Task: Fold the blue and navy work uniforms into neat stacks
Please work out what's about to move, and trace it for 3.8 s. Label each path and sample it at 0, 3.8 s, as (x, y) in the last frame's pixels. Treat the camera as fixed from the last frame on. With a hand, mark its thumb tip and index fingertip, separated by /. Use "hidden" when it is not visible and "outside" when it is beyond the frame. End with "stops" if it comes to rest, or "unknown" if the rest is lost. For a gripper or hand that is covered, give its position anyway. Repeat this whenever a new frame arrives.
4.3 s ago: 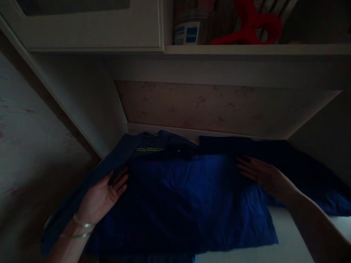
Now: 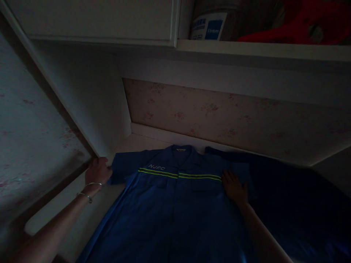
blue work shirt with thin yellow stripes: (173, 212) (130, 231)
left hand: (113, 163)/(112, 159) (70, 178)/(71, 178)
right hand: (224, 176)/(224, 170) (213, 171)/(214, 173)

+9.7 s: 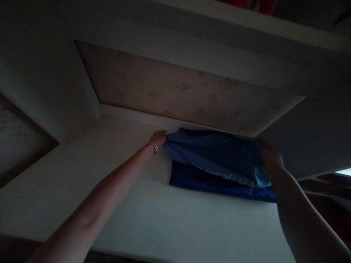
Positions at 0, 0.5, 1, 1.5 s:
blue work shirt with thin yellow stripes: (217, 156) (148, 127) (98, 203) (109, 194)

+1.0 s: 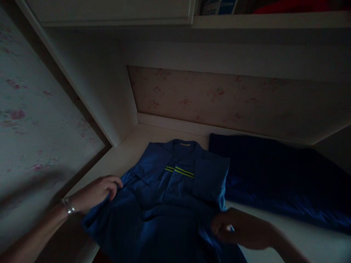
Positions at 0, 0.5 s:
blue work shirt with thin yellow stripes: (167, 201) (163, 194)
left hand: (113, 189)/(112, 198) (161, 152)/(159, 146)
right hand: (221, 233)/(210, 233) (206, 163)/(204, 162)

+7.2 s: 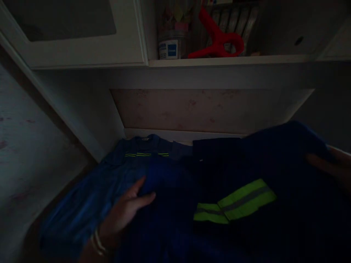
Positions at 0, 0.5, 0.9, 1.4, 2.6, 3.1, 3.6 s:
navy work shirt with wide reflective stripe: (230, 219) (104, 188) (132, 190) hidden (150, 169) stops
navy work uniform with gathered waist: (219, 148) (219, 148) (219, 148) (219, 148) (219, 148) (256, 171) hidden
left hand: (157, 189)/(154, 172) (64, 103)/(63, 104) (130, 162)/(130, 156) (134, 167)/(132, 163) (134, 166)/(133, 162) (130, 173)/(135, 168) (175, 175)/(172, 168)
right hand: (306, 160)/(301, 148) (178, 133)/(179, 127) (159, 160)/(166, 149) unknown

